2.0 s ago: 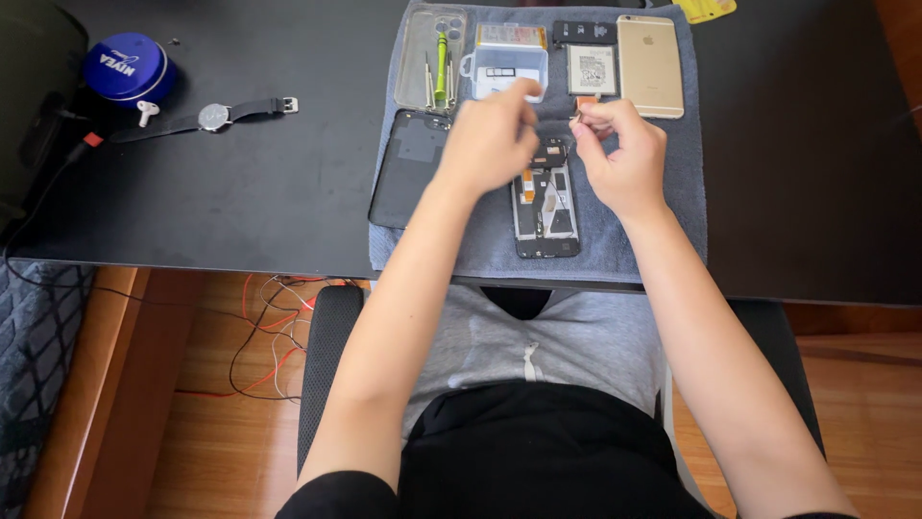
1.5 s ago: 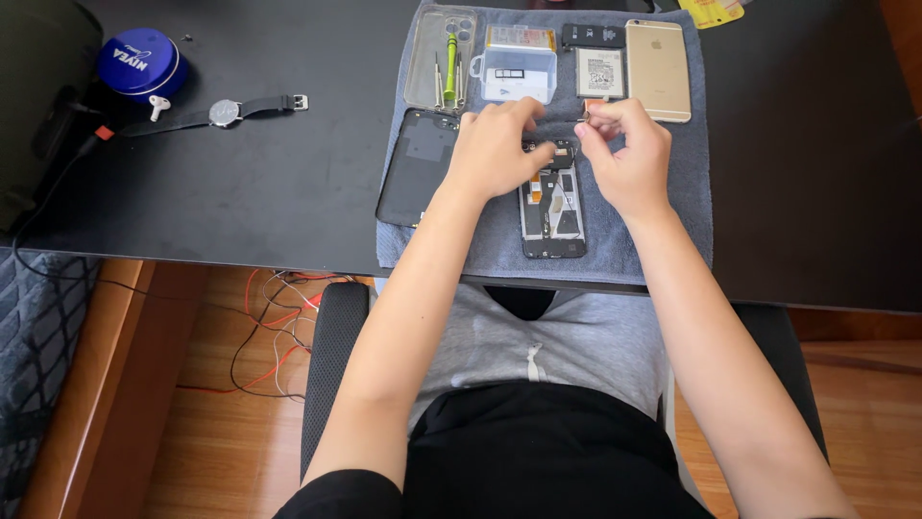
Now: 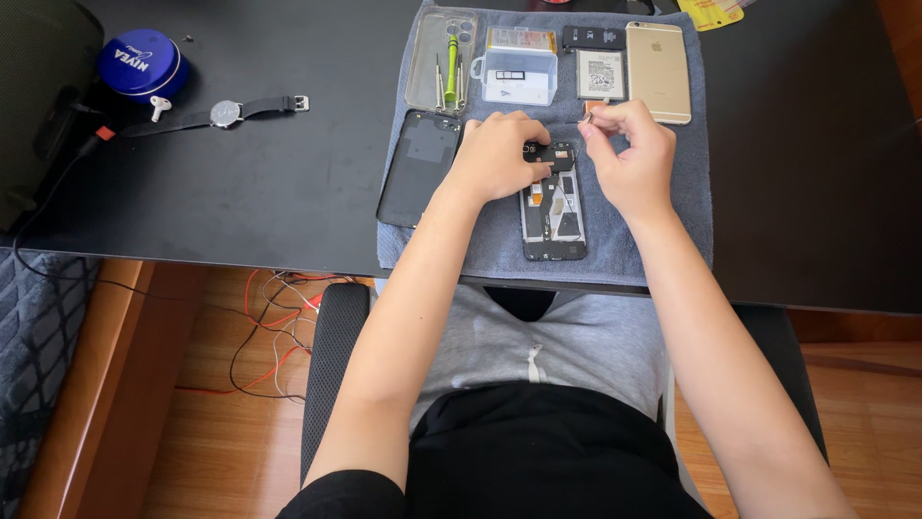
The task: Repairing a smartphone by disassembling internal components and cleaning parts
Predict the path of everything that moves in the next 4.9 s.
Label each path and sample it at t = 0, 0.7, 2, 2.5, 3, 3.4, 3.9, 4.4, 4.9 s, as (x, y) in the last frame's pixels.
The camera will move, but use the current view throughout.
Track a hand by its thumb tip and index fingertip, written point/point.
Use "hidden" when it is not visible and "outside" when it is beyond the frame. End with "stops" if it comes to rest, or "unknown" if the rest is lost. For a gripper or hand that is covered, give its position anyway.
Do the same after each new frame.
small silver precision screwdriver: (585, 123) (585, 124) (613, 123) (621, 124) stops
left hand: (547, 170)/(549, 144) (545, 167)/(551, 150) (539, 94)/(545, 85) (519, 75)/(534, 65) (520, 77)/(535, 75) (523, 74)/(534, 78) (519, 79)/(524, 91) (525, 85)/(527, 92) (529, 81)/(532, 85)
right hand: (590, 122)/(595, 113) (588, 122)/(595, 113) (624, 108)/(644, 93) (633, 108)/(655, 96) (636, 107)/(656, 95) (636, 108)/(656, 96) (633, 108)/(655, 97) (633, 109)/(650, 98) (629, 110)/(646, 98)

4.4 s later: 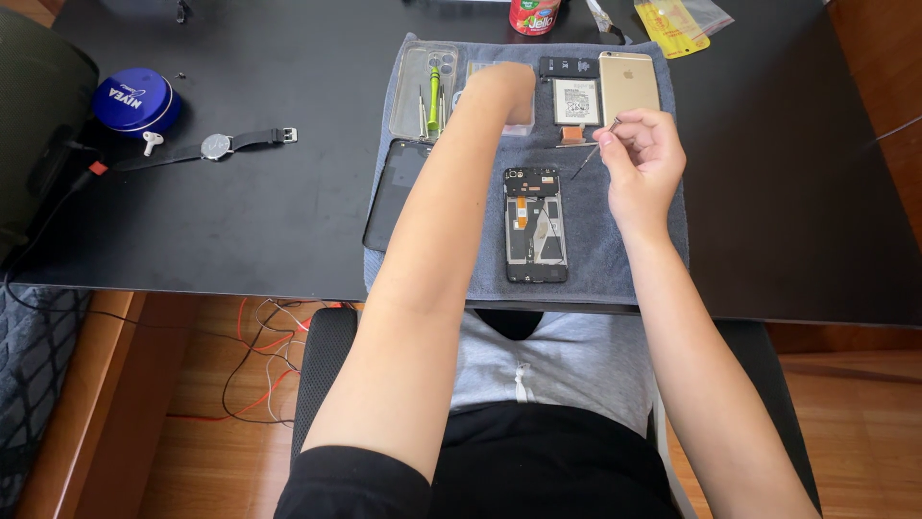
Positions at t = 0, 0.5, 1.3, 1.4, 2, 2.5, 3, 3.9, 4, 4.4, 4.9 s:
small silver precision screwdriver: (596, 147) (595, 148) (590, 152) (585, 151) (580, 155) (546, 140) stops
left hand: (506, 111)/(509, 117) (509, 107)/(513, 110) (497, 144)/(499, 149) (496, 174)/(493, 170) (489, 178)/(492, 175) (509, 178)/(514, 168) stops
right hand: (605, 133)/(621, 123) (602, 134)/(617, 123) (598, 134)/(610, 122) (593, 135)/(606, 118) (589, 136)/(599, 121) (554, 128)/(567, 114) (553, 130)/(566, 119) (559, 128)/(572, 123) stops

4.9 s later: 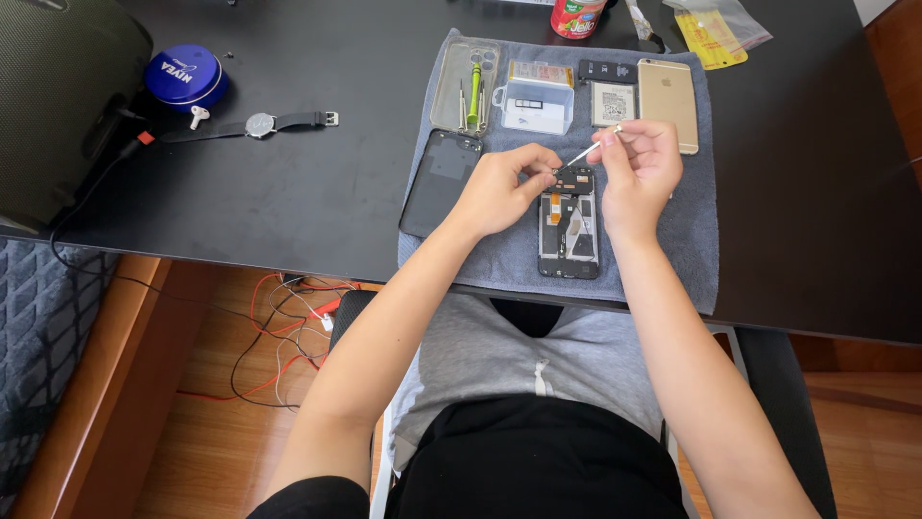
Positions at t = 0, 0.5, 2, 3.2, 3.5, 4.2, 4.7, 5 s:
small silver precision screwdriver: (592, 148) (588, 150) (563, 153) (557, 158) stops
left hand: (548, 176)/(561, 166) (548, 176)/(563, 159) (546, 187)/(562, 155) (540, 191)/(552, 166) (535, 186)/(541, 178) (526, 188)/(541, 192) stops
right hand: (609, 133)/(623, 130) (610, 132)/(623, 126) (570, 147)/(574, 133) (566, 152)/(562, 140) stops

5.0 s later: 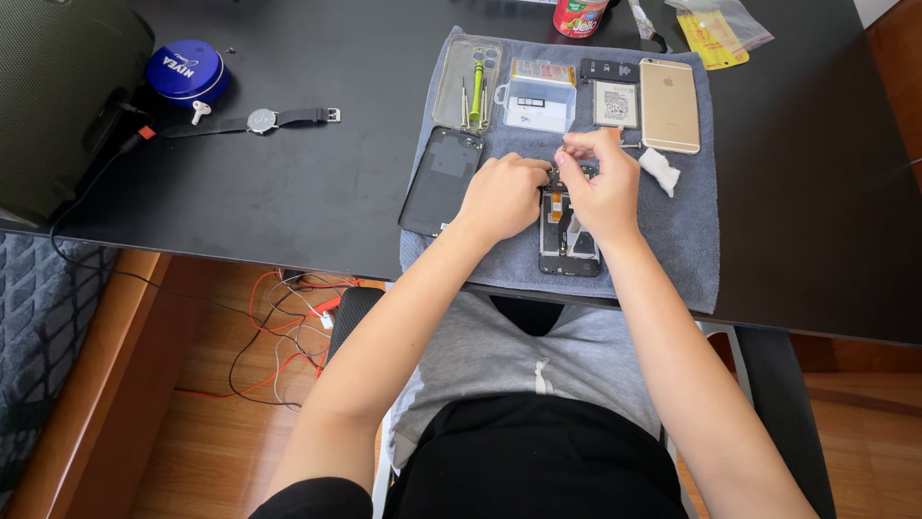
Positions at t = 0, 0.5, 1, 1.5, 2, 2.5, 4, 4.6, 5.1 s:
small silver precision screwdriver: (559, 157) (559, 156) (558, 157) (558, 157) (559, 155) (617, 169) (649, 193) stops
left hand: (529, 190)/(543, 192) (529, 189)/(542, 191) (529, 189)/(542, 191) (530, 191)/(542, 192) (530, 188)/(542, 189) (533, 187)/(547, 183) (532, 97)/(546, 90) (539, 110)/(539, 104) (555, 100)/(562, 94)
right hand: (563, 151)/(565, 139) (563, 149)/(564, 140) (561, 154)/(564, 142) (562, 152)/(566, 142) (562, 154)/(564, 142) (618, 172)/(627, 155) (656, 186)/(670, 169) (654, 187)/(667, 169) (650, 187)/(661, 170)

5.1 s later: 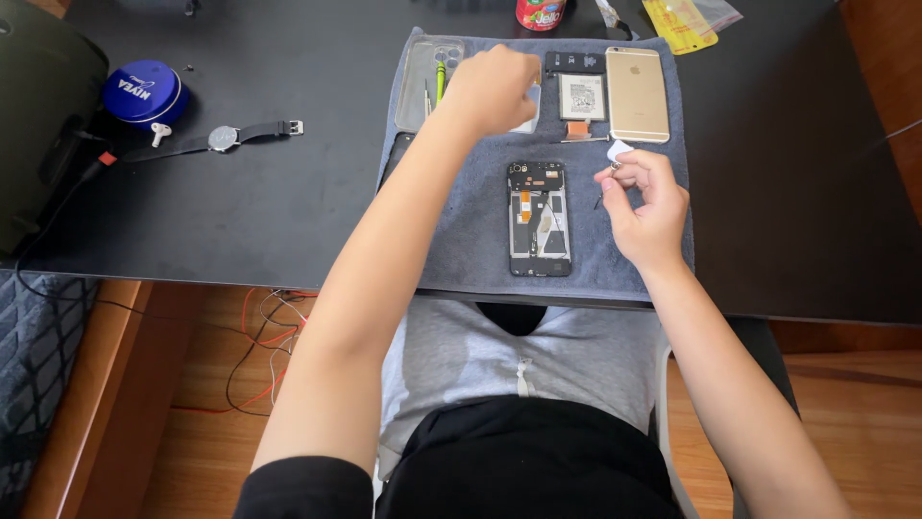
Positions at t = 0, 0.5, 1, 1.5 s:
small silver precision screwdriver: (606, 186) (603, 185) (600, 175) (564, 125)
left hand: (513, 96)/(520, 89) (507, 160)/(513, 158) (508, 164)/(516, 162) (497, 165)/(506, 163)
right hand: (610, 179)/(618, 161) (604, 178)/(614, 161) (607, 165)/(619, 144) (572, 115)/(581, 97)

